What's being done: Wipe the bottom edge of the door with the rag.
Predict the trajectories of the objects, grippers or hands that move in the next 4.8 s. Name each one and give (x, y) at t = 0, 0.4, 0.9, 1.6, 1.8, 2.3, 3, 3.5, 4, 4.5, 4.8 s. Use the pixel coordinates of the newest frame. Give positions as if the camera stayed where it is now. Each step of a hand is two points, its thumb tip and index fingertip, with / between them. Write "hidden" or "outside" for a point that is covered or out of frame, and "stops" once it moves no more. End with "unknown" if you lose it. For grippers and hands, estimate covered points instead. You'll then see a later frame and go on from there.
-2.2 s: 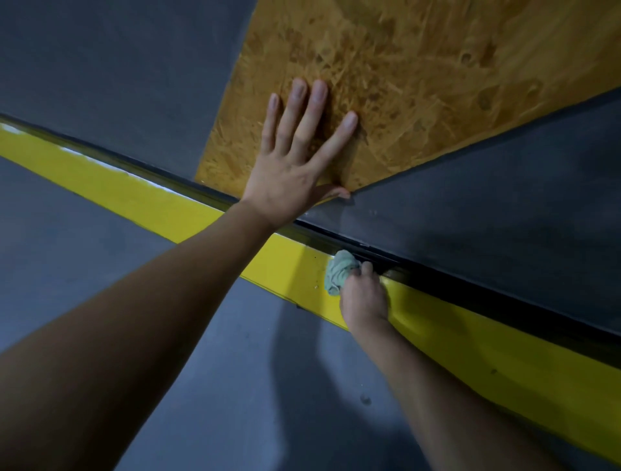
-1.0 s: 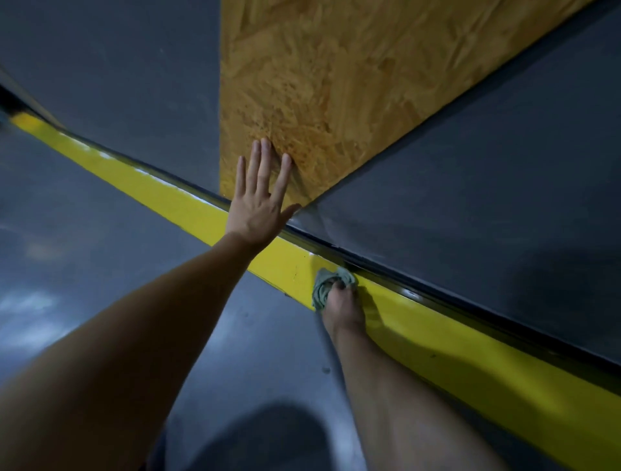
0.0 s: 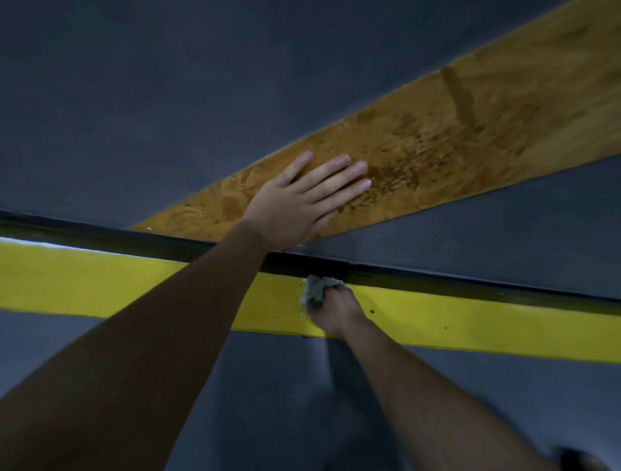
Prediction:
light green rag: (318, 289) (310, 292) (238, 287) (280, 284) (227, 276) (215, 291) (196, 286) (235, 289) (210, 278) (176, 273) (156, 271)
left hand: (333, 204)/(361, 177) (316, 201)/(353, 180) (294, 195)/(349, 179) (291, 191)/(351, 180) (290, 181)/(329, 165) (230, 183)/(255, 153) (223, 183)/(253, 156) (212, 198)/(251, 162) (192, 189)/(237, 181) (133, 162)/(147, 134) (57, 162)/(12, 79)
right hand: (314, 294)/(321, 308) (300, 303)/(311, 286) (244, 305)/(242, 299) (283, 292)/(287, 291) (239, 279)/(237, 276) (224, 314)/(225, 301) (203, 295)/(201, 269) (234, 302)/(245, 277) (208, 298)/(209, 297) (160, 291)/(187, 265) (143, 288)/(167, 266)

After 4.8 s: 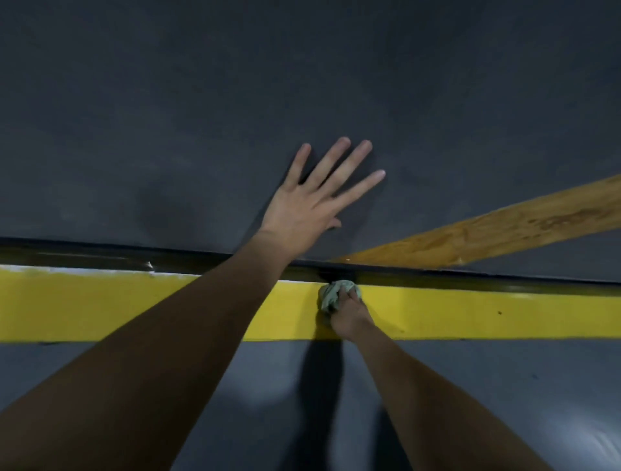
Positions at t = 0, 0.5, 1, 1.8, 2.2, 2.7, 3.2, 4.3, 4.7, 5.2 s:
light green rag: (337, 294) (337, 292) (336, 289) (278, 293) (335, 290) (273, 298) (283, 289) (277, 289) (270, 282) (161, 281)
left hand: (332, 216)/(378, 166) (328, 216)/(369, 168) (277, 203)/(324, 156) (292, 213)/(324, 152) (294, 213)/(325, 152) (294, 213)/(325, 152) (293, 211)/(324, 152) (237, 223)/(276, 175) (142, 205)/(165, 170) (89, 193)/(111, 166)
right hand: (335, 311)/(340, 289) (326, 309)/(345, 285) (325, 301)/(337, 292) (274, 302)/(287, 287) (328, 304)/(344, 301) (275, 304)/(282, 292) (272, 308)/(286, 304) (268, 308)/(267, 309) (266, 303)/(277, 299) (154, 300)/(175, 278)

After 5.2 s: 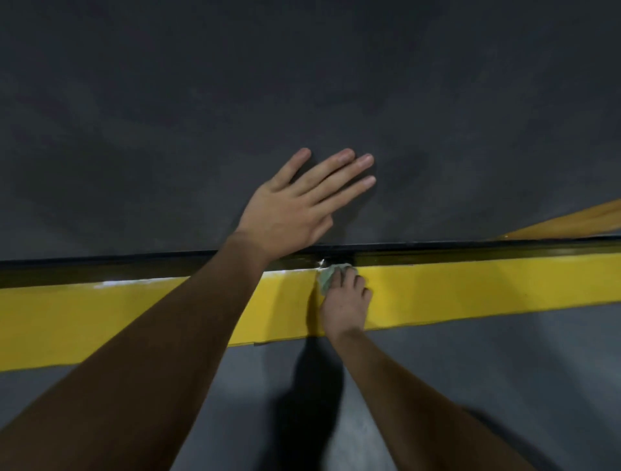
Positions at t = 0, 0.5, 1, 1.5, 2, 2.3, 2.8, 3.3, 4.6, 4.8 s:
light green rag: (332, 277) (312, 285) (332, 272) (248, 285) (271, 292) (271, 285) (185, 294) (242, 295) (196, 300) (190, 292)
left hand: (327, 202)/(369, 173) (284, 200)/(337, 181) (236, 199)/(270, 157) (243, 204)/(260, 155) (241, 204)/(264, 155) (239, 204)/(265, 157) (246, 206)/(264, 157) (244, 201)/(258, 155) (181, 220)/(240, 175) (194, 217)/(243, 177)
right hand: (334, 295)/(341, 273) (315, 305)/(321, 273) (324, 289)/(344, 274) (251, 313)/(254, 290) (273, 303)/(292, 291) (285, 303)/(289, 282) (193, 312)/(197, 292) (246, 318)/(257, 301) (213, 299)/(216, 269) (194, 295)/(205, 285)

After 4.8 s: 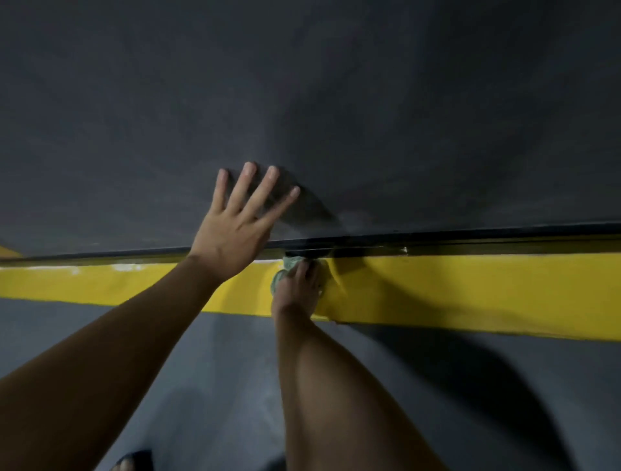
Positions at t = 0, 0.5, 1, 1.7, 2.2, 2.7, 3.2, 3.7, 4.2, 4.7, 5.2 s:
light green rag: (289, 272) (290, 269) (288, 273) (290, 273) (294, 276) (292, 267) (280, 280) (357, 281) (378, 263) (380, 264) (378, 274)
left hand: (267, 217)/(288, 181) (254, 221)/(262, 200) (231, 229)/(247, 207) (244, 237)/(264, 211) (169, 219)/(151, 185) (165, 194)/(140, 168) (161, 194)/(136, 168) (218, 182)/(203, 138) (240, 172)/(224, 131) (239, 172)/(220, 130) (234, 175)/(219, 132)
right hand: (290, 275)/(303, 266) (296, 288)/(304, 266) (285, 288)/(300, 264) (292, 290)/(303, 263) (283, 289)/(308, 267) (284, 274)/(304, 265) (281, 281)/(294, 262) (369, 305)/(390, 275) (413, 264)/(419, 258) (412, 257)/(404, 264) (397, 284)/(416, 292)

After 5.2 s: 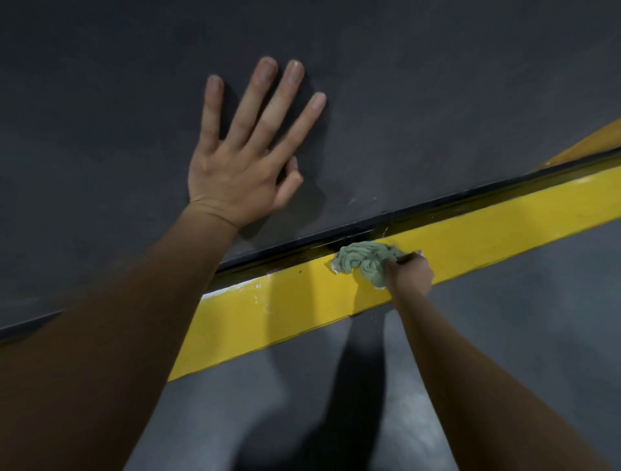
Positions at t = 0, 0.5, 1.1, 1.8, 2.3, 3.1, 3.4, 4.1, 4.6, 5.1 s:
light green rag: (367, 260) (356, 253) (314, 276) (286, 277) (216, 315) (258, 281) (230, 290) (144, 317) (119, 335) (134, 323)
left hand: (286, 147)/(306, 84) (285, 146)/(304, 85) (285, 160)/(310, 89) (170, 199)/(156, 146) (151, 221)/(157, 148) (66, 282)/(81, 219) outside outside outside outside
right hand: (391, 261)/(403, 264) (382, 231)/(378, 237) (336, 247)/(342, 250) (280, 279)/(304, 265) (231, 302)/(234, 297) (236, 291)/(267, 281) (212, 295)/(243, 285) (120, 330)/(158, 312) (97, 344)/(163, 317) (115, 326)/(173, 306)

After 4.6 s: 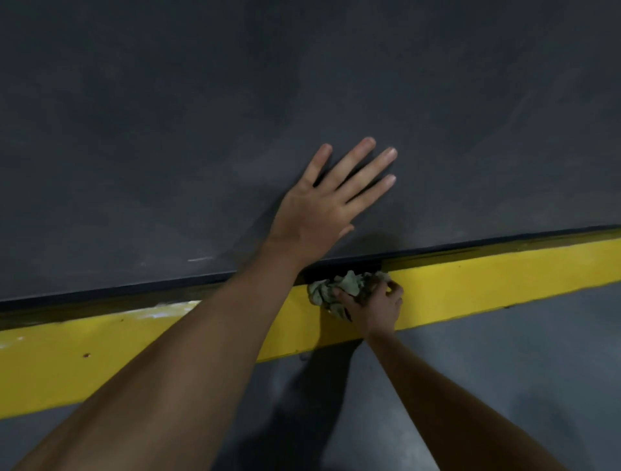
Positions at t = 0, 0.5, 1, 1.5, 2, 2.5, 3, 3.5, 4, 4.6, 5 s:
light green rag: (345, 289) (341, 284) (277, 296) (249, 303) (247, 311) (238, 314) (235, 308) (169, 314) (171, 318) (175, 313) (169, 316)
left hand: (346, 211)/(390, 167) (301, 216)/(337, 179) (171, 230)/(177, 172) (195, 247)/(204, 182) (193, 252)/(206, 186) (189, 255)/(203, 188) (171, 238)/(175, 177) (135, 227)/(68, 147) (137, 221)/(61, 157) (96, 252)/(84, 178) (36, 250)/(53, 207)
right hand: (337, 293)/(378, 282) (335, 283)/(370, 275) (266, 305)/(301, 290) (242, 309)/(278, 289) (229, 304)/(266, 296) (232, 310)/(255, 314) (222, 306)/(258, 297) (171, 316)/(188, 304) (155, 341)/(189, 314) (140, 352)/(172, 326) (148, 331)/(182, 313)

